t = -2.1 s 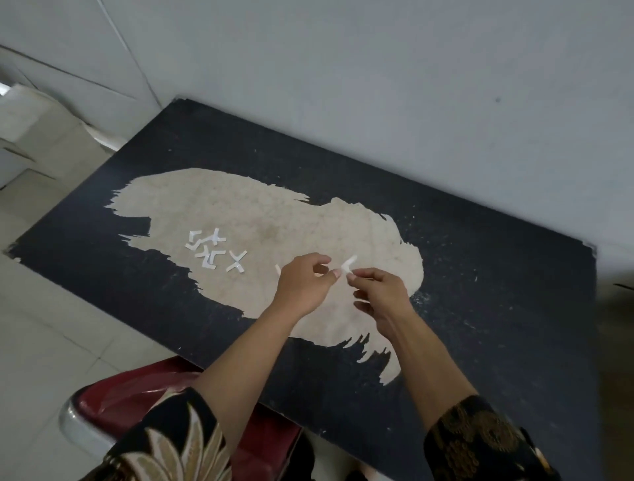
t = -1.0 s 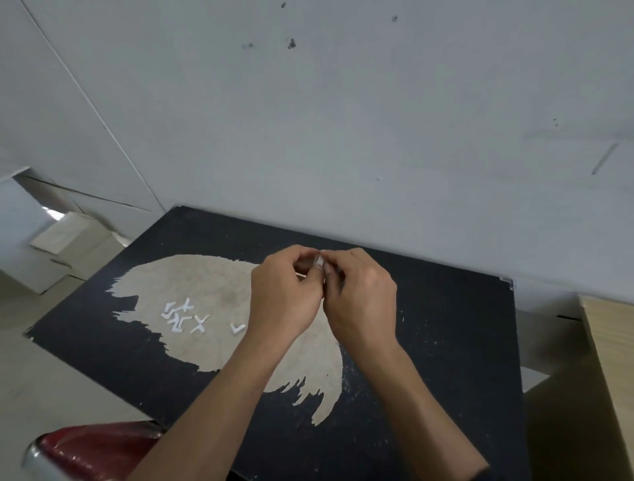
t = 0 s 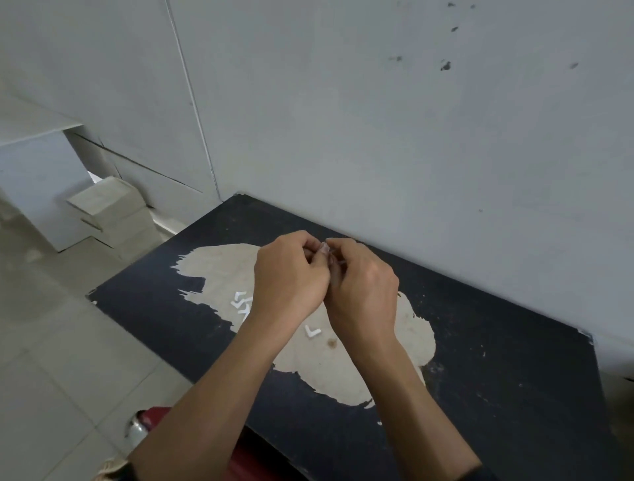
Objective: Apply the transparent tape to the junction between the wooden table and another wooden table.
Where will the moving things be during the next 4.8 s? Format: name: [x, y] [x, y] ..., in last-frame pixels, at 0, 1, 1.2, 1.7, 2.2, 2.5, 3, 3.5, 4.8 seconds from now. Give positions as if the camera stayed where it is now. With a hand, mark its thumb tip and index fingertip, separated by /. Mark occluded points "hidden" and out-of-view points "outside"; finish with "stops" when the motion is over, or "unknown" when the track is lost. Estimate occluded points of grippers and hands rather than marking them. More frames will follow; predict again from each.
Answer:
clear L-shaped adhesive corner piece: [325, 250] [350, 268] [346, 264] [340, 266] [342, 264] [342, 266] [343, 279] [348, 293] [258, 334]
left hand: [322, 243]/[325, 253] [349, 256]/[350, 258] [346, 253]/[345, 256] [341, 256]/[339, 260] [340, 256]/[340, 260] [341, 257]/[341, 262] [340, 270]/[343, 273] [343, 282]/[356, 289] [250, 335]/[254, 327]
right hand: [337, 252]/[326, 247] [359, 264]/[356, 266] [356, 259]/[351, 264] [348, 259]/[348, 264] [350, 260]/[350, 264] [351, 268]/[350, 270] [353, 281]/[352, 282] [357, 279]/[361, 289] [302, 343]/[299, 346]

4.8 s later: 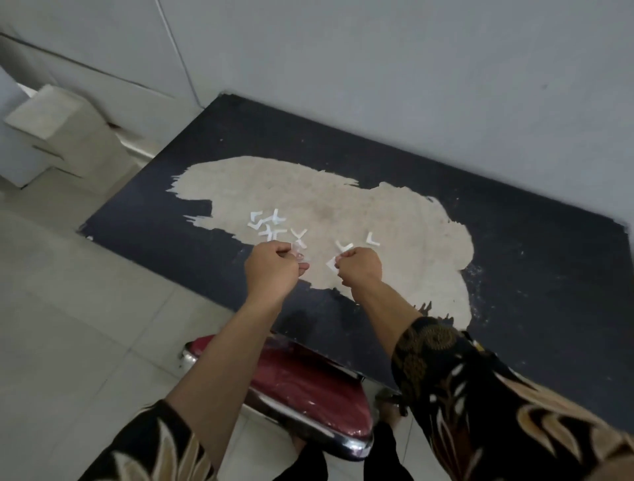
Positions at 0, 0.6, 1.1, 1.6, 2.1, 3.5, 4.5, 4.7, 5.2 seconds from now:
clear L-shaped adhesive corner piece: [298, 255] [327, 269] outside hidden hidden hidden outside outside outside
left hand: [290, 257]/[291, 247] [323, 264]/[325, 262] outside unknown
right hand: [340, 259]/[336, 263] [377, 260]/[373, 261] outside unknown

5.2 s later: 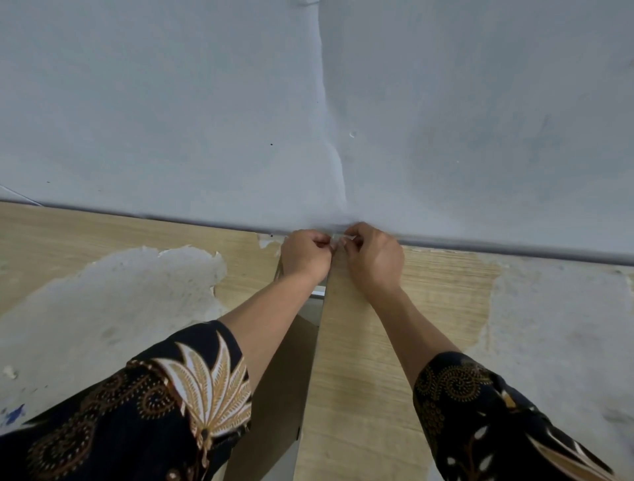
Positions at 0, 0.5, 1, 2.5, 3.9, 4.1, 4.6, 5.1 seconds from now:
left hand: [335, 241]/[332, 241] [333, 246]/[330, 245] [331, 245]/[332, 243] [335, 243]/[336, 255] [336, 252]/[338, 253] [334, 253]/[337, 255] [281, 273]/[281, 273] outside
right hand: [348, 236]/[350, 232] [352, 239]/[352, 242] [352, 236]/[352, 239] [345, 232]/[357, 242] [352, 232]/[359, 244] [356, 233]/[360, 242] [356, 244]/[364, 240] [38, 454]/[89, 386]

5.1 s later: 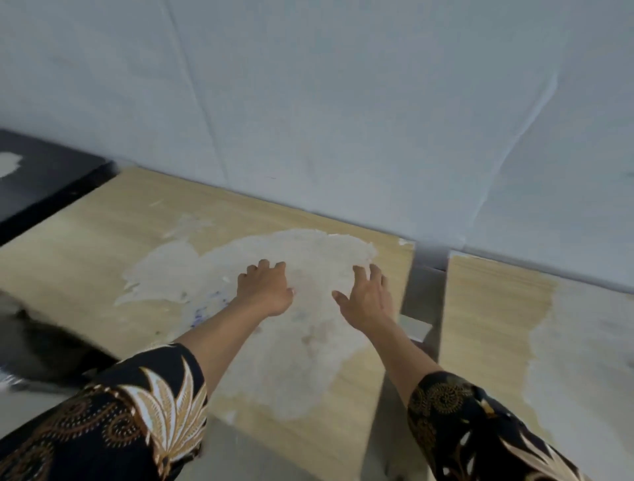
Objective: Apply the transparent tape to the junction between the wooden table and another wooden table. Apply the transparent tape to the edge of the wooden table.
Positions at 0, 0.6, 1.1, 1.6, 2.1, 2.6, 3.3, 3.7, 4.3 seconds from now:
left hand: [294, 284]/[280, 262] outside outside outside outside outside outside outside outside
right hand: [336, 289]/[358, 266] outside/[23, 302] outside outside outside outside outside outside outside

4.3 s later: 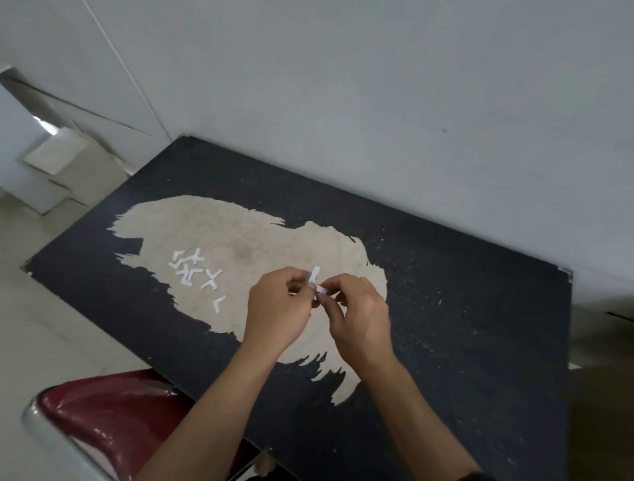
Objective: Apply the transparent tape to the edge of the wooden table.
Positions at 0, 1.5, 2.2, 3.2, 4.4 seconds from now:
clear L-shaped adhesive corner piece: [316, 281] [275, 254] [240, 252] [247, 249] [242, 254]
left hand: [312, 282]/[317, 278] [268, 251]/[273, 256] [230, 246]/[236, 248] [235, 242]/[240, 239] [227, 248]/[237, 246]
right hand: [320, 291]/[322, 290] [280, 255]/[272, 247] [239, 251]/[236, 248] [252, 254]/[246, 252] [240, 254]/[236, 252]

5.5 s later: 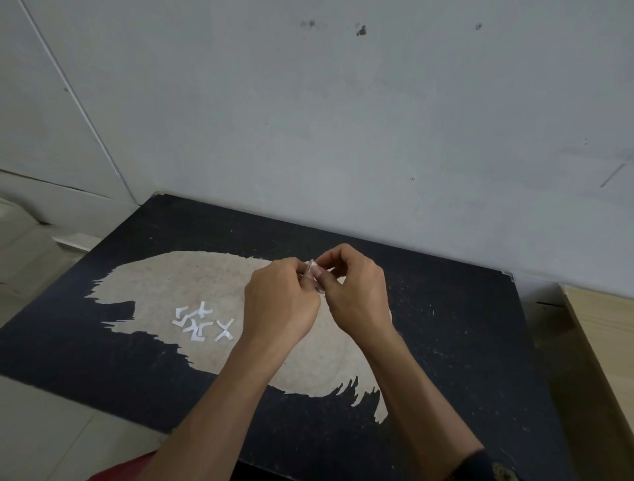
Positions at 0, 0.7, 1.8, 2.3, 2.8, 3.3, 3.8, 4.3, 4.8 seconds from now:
clear L-shaped adhesive corner piece: [311, 272] [288, 273] [215, 271] [220, 271] [223, 276] [194, 324] [253, 308] [539, 380] outside
left hand: [309, 264]/[306, 261] [283, 262]/[283, 263] [209, 262]/[211, 263] [211, 264]/[213, 270] [215, 273]/[217, 273] [193, 327]/[197, 327] [254, 312]/[258, 312] [535, 377]/[543, 384] outside
right hand: [316, 266]/[319, 267] [291, 261]/[292, 262] [218, 257]/[217, 260] [229, 260]/[227, 264] [233, 266]/[230, 263] [231, 334]/[226, 331] [278, 302]/[274, 309] [551, 395]/[549, 394] outside

